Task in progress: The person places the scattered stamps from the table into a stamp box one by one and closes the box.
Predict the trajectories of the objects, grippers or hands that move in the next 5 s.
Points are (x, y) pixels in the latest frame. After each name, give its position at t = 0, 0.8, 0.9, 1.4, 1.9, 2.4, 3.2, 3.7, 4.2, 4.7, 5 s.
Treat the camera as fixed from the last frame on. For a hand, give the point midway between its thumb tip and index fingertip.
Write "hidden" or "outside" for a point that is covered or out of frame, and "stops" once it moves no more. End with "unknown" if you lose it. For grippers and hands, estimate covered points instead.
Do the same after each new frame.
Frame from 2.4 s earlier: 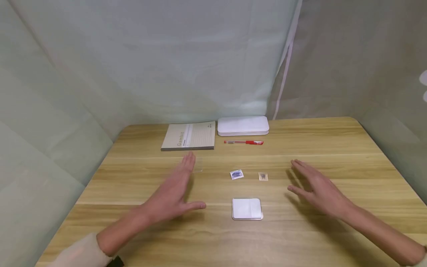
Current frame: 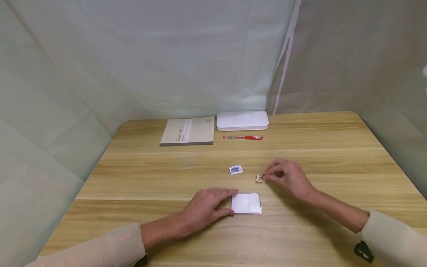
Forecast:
small beige stamp: (261, 178) (256, 195) (255, 198) (254, 201) stops
right hand: (257, 179) (252, 196) (251, 197) (250, 201) stops

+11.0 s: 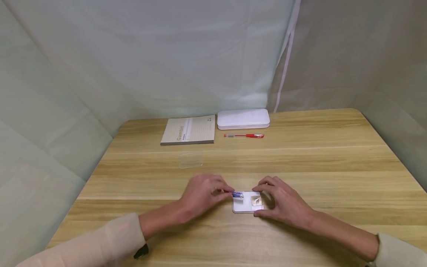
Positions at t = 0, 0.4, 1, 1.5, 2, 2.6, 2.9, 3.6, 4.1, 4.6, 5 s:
left hand: (226, 195) (229, 200) (231, 200) (231, 201) (232, 200) (233, 202) (234, 202) (230, 198) (215, 186) (187, 163) (177, 159)
right hand: (246, 203) (246, 203) (246, 203) (246, 203) (246, 203) (246, 203) (246, 203) (245, 202) (236, 184) (212, 170) (200, 165)

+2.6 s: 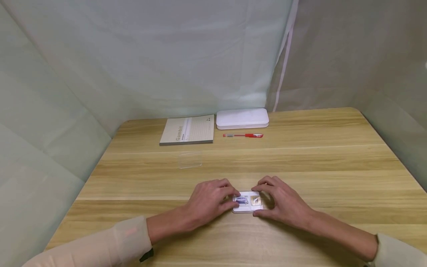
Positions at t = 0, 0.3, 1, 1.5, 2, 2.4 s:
left hand: (232, 201) (233, 202) (229, 198) (214, 185) (186, 163) (176, 159)
right hand: (245, 203) (245, 202) (245, 202) (235, 183) (211, 170) (199, 165)

